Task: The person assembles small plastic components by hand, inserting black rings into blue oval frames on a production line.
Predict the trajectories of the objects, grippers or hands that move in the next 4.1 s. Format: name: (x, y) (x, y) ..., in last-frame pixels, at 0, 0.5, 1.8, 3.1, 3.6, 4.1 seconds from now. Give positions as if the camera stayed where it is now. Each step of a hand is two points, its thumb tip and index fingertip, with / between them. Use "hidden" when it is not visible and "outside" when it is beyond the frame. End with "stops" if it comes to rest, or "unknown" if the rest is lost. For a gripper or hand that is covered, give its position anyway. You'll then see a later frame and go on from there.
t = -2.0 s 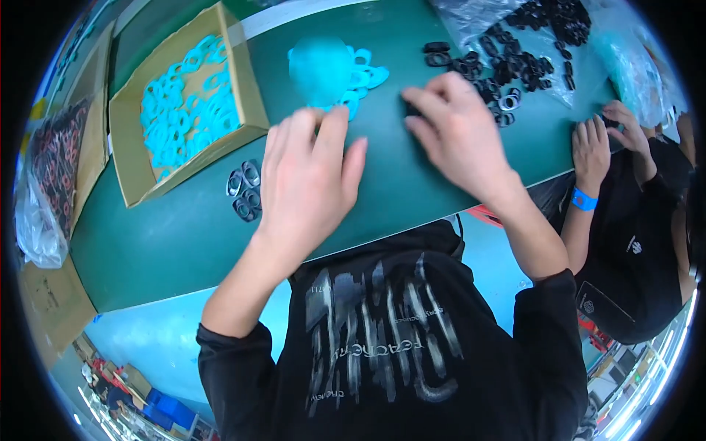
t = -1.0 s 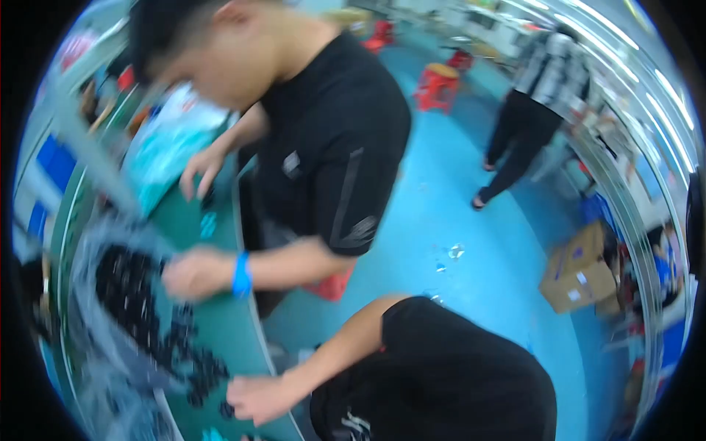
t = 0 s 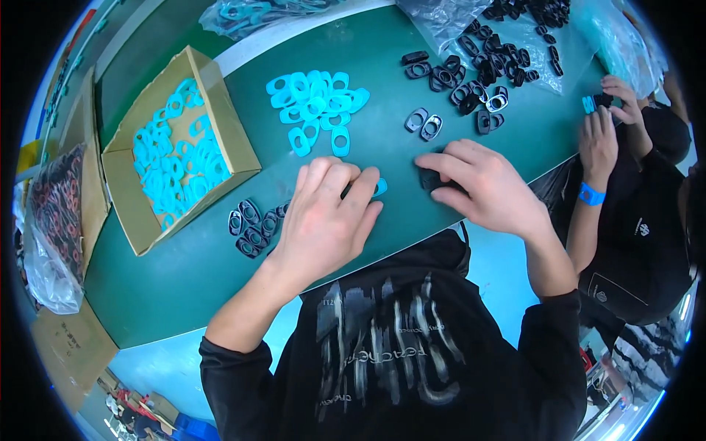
black oval ring: (430, 176) (414, 177) (330, 192) hidden (311, 188) (311, 188)
black oval ring: (431, 128) (430, 127) (386, 161) hidden (361, 210) (370, 207)
black oval ring: (416, 119) (416, 119) (416, 119) (441, 158) (400, 156) hidden
blue oval frame: (340, 141) (340, 141) (377, 163) (375, 183) (372, 181) (404, 193)
left hand: (368, 207)/(375, 177) (393, 206)/(405, 174) (322, 209)/(328, 183) (392, 123)/(403, 105) (354, 226)/(359, 214) (361, 223)/(365, 204)
right hand: (431, 194)/(428, 162) (440, 149)/(432, 116) (385, 171)/(387, 153) (429, 171)/(428, 152) (386, 188)/(372, 168) (311, 145)/(303, 124)

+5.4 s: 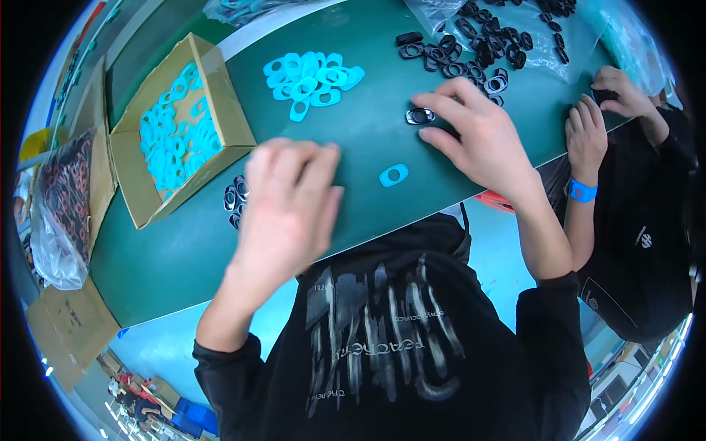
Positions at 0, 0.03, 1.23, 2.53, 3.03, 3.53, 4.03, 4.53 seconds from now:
black oval ring: (420, 116) (420, 118) (328, 192) hidden hidden hidden hidden hidden
black oval ring: hidden hidden hidden (424, 138) (401, 156) (384, 158) (362, 174) hidden
black oval ring: hidden hidden hidden (415, 60) (415, 60) (415, 60) (415, 60) (385, 95)
left hand: (331, 194)/(336, 160) (345, 197)/(349, 163) (274, 212)/(265, 196) (367, 158)/(367, 148) (366, 177)/(367, 154) (328, 184)/(329, 162) (355, 188)/(362, 138) (324, 144)/(323, 125)
right hand: (435, 125)/(431, 100) (428, 127)/(423, 102) (341, 205)/(328, 177) (422, 152)/(420, 127) (412, 166)/(400, 144) (397, 170)/(383, 149) (376, 174)/(364, 154) (407, 103)/(403, 83)

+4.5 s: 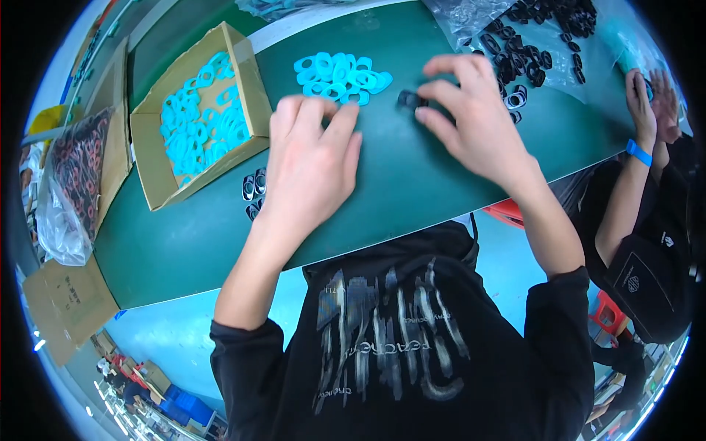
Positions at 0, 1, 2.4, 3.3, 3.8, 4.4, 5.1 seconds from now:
black oval ring: (411, 100) (383, 163) (340, 181) hidden hidden hidden hidden
black oval ring: hidden hidden (448, 81) (455, 173) (441, 179) (394, 161) (356, 145)
black oval ring: hidden hidden hidden (438, 87) (438, 87) (437, 84) (464, 155)
left hand: (348, 141)/(350, 123) (336, 173)/(336, 166) (369, 110)/(380, 97) (387, 173)/(391, 157) (417, 194)/(421, 177) (388, 176)/(392, 155) (355, 152)/(346, 140)
right hand: (431, 110)/(429, 90) (402, 169)/(390, 149) (466, 95)/(454, 72) (453, 174)/(454, 157) (449, 178)/(440, 155) (441, 100)/(429, 77) (471, 168)/(474, 158)

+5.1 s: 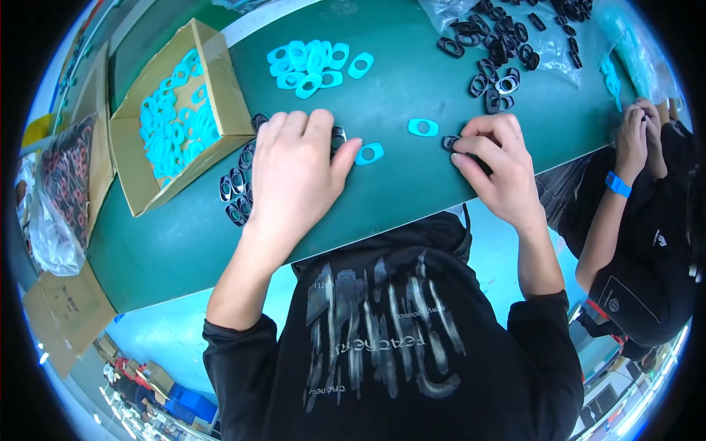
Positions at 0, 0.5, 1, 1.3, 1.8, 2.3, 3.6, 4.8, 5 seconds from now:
blue oval frame: (422, 128) (422, 128) (412, 132) (415, 127) (414, 135) (412, 140) hidden hidden hidden
black oval ring: (453, 143) (452, 146) (451, 146) (451, 146) (451, 146) (424, 142) hidden hidden hidden
black oval ring: hidden (376, 154) (372, 152) (370, 153) (370, 155) (327, 172) hidden (290, 155) (290, 155)
left hand: (337, 144)/(326, 132) (370, 166)/(370, 151) (370, 166)/(368, 150) (368, 168)/(364, 155) (366, 171)/(362, 159) (329, 185)/(327, 156) (358, 142)/(370, 126) (376, 164)/(390, 140) (377, 175)/(386, 160)
right hand: (461, 157)/(464, 147) (449, 151)/(447, 121) (418, 134)/(405, 121) (428, 128)/(419, 110) (464, 156)/(457, 124) (438, 152)/(426, 130) (447, 99)/(453, 88) (431, 160)/(425, 132) (436, 157)/(430, 129)

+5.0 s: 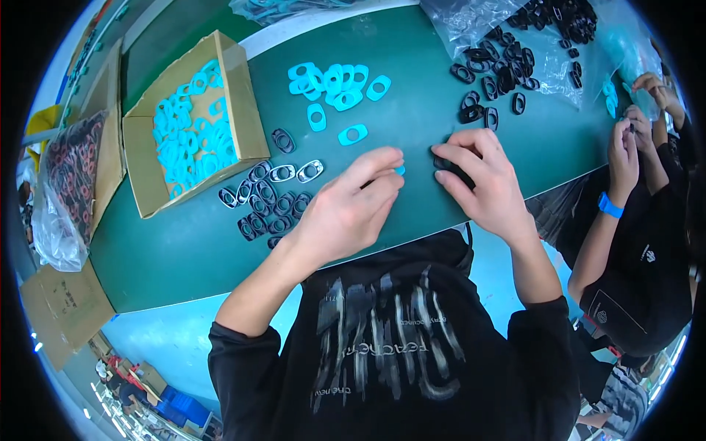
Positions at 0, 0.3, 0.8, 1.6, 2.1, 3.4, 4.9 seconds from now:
black oval ring: (446, 163) (445, 162) (448, 162) (438, 163) (432, 161) (398, 175) hidden
blue oval frame: (353, 135) (353, 135) (353, 135) (353, 135) (353, 135) (353, 135) (384, 137)
left hand: (388, 194)/(397, 180) (391, 202)/(403, 195) (381, 185)/(383, 165) (340, 182)/(335, 167) (332, 176)/(328, 162) (386, 188)/(395, 168) (378, 146)/(375, 132)
right hand: (443, 177)/(439, 151) (444, 174)/(440, 152) (449, 175)/(450, 150) (442, 161)/(441, 152) (429, 169)/(433, 155) (456, 161)/(462, 153) (447, 171)/(446, 147)

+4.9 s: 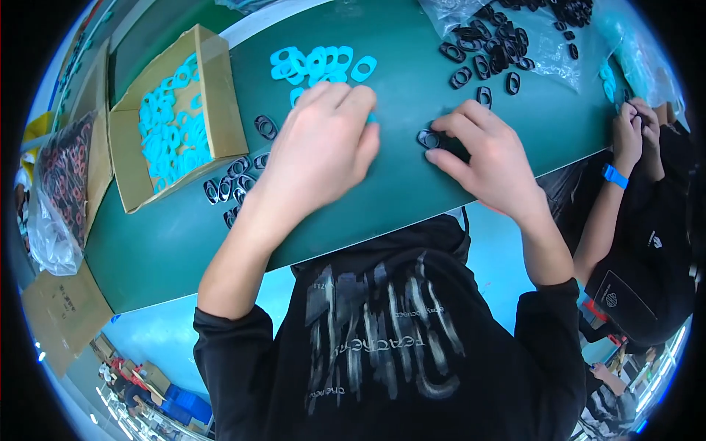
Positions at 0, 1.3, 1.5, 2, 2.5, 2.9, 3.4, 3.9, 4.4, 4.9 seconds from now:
black oval ring: (428, 139) (377, 160) (331, 162) (316, 163) (316, 163) (316, 163) (316, 163) hidden hidden hidden
blue oval frame: (297, 97) (299, 103) (303, 101) (358, 128) (411, 160) (408, 149) (403, 147) hidden hidden hidden
black oval ring: (483, 97) (483, 97) (483, 97) (470, 111) (451, 133) (440, 143) (424, 178) (401, 151) (407, 148) (411, 156)
black oval ring: (460, 77) (460, 77) (460, 77) (460, 77) (460, 77) (460, 77) (460, 77) (460, 77) (459, 80) (458, 112)
left hand: (364, 128)/(360, 114) (302, 114)/(296, 83) (304, 113)/(293, 89) (394, 161)/(401, 148) (398, 177)/(406, 155) (391, 161)/(407, 135) (404, 191)/(415, 163) (391, 163)/(398, 140) (396, 159)/(408, 139) (399, 164)/(416, 147)
right hand: (438, 153)/(437, 128) (390, 172)/(383, 152) (345, 189)/(341, 154) (469, 116)/(469, 88) (446, 145)/(463, 128) (455, 160)/(456, 131) (426, 168)/(424, 177) (457, 113)/(454, 106) (466, 93)/(458, 69) (458, 124)/(453, 100)

